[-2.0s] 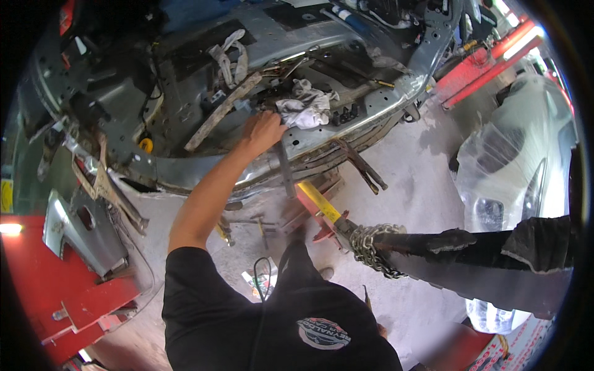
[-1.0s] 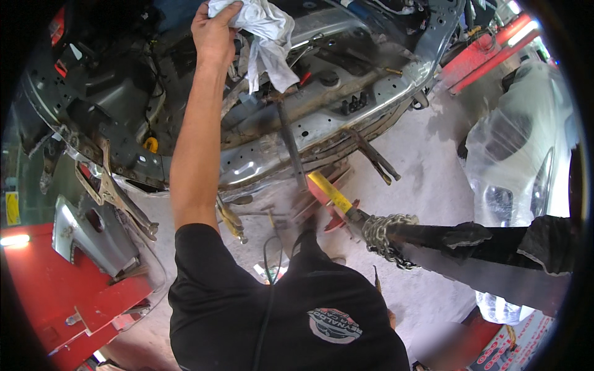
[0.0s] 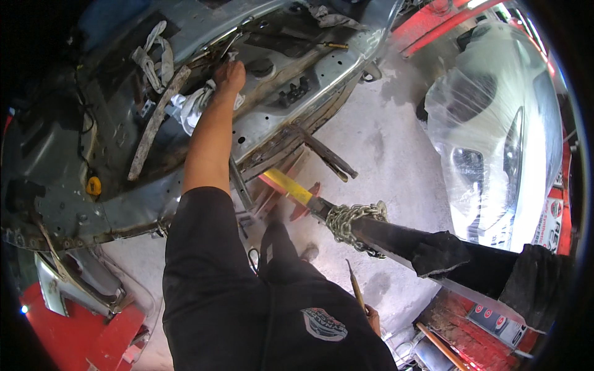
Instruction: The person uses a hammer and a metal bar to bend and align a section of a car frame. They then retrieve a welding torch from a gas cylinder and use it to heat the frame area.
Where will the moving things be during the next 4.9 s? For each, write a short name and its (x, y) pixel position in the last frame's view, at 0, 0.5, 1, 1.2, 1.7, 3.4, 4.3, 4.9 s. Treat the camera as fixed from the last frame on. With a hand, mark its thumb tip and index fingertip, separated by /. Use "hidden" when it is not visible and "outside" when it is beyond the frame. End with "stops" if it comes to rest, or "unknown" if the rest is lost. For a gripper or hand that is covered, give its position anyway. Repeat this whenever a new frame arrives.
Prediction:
brass welding torch: (357, 291) (352, 284) (349, 268) (357, 266) (355, 279) (350, 270) (297, 271) (274, 250)
small grey cloth: (236, 98) (218, 85) (235, 59) (223, 98) (206, 119) (231, 120) (231, 120) hidden
small red lighter: hidden hidden (222, 87) (198, 140) (183, 158) hidden hidden (251, 324)
left hand: (238, 70)/(237, 71) (242, 70)/(243, 66) (241, 59)/(228, 54) (211, 99)/(201, 93) (193, 120)/(189, 116) (302, 309)/(301, 303) (237, 309)/(238, 307) (254, 325)/(255, 324)
right hand: (361, 314)/(362, 304) (361, 308)/(362, 300) (373, 294)/(373, 285) (374, 284)/(372, 274) (367, 296)/(368, 286) (359, 283)/(360, 274) (311, 293)/(313, 278) (292, 264)/(290, 254)

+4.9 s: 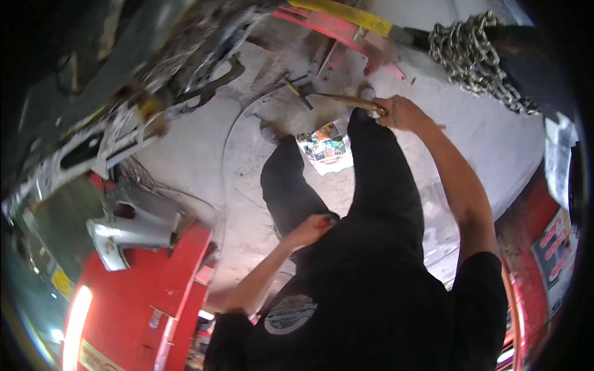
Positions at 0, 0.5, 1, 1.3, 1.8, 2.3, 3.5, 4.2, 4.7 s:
brass welding torch: (353, 102) (319, 89) (320, 77) (324, 80) (336, 76) (351, 85) (327, 85) stops
low stool with colorful printed top: (327, 147) (328, 149) (340, 154) (335, 145) hidden hidden hidden hidden hidden
left hand: (330, 223)/(332, 222) (323, 148)/(317, 134) (331, 158)/(330, 150) (332, 150)/(331, 139) (357, 146)/(350, 140) (366, 163)/(363, 158) outside outside outside/(119, 2)
right hand: (383, 121)/(377, 107) (336, 96)/(331, 88) (336, 82)/(331, 75) (338, 81)/(334, 75) (356, 82)/(353, 71) (371, 100)/(373, 83) (346, 93)/(344, 81) stops

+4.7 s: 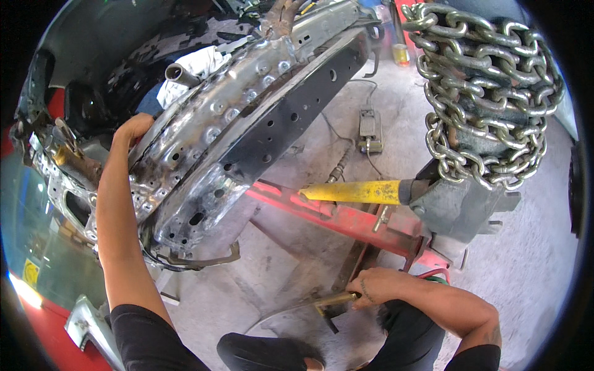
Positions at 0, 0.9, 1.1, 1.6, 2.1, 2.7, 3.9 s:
brass welding torch: (334, 300) (334, 300) (335, 300) (334, 301) (338, 297) (328, 261) (306, 312)
left hand: (155, 130)/(155, 133) (150, 135)/(149, 138) (150, 133)/(150, 135) (150, 126)/(149, 130) (150, 112)/(148, 108) (257, 274)/(258, 264) (270, 363)/(268, 358)
right hand: (356, 309)/(358, 295) (357, 308)/(356, 295) (358, 309)/(361, 296) (357, 306)/(358, 294) (364, 302)/(360, 286) (366, 281)/(367, 258) (374, 277)/(380, 268)

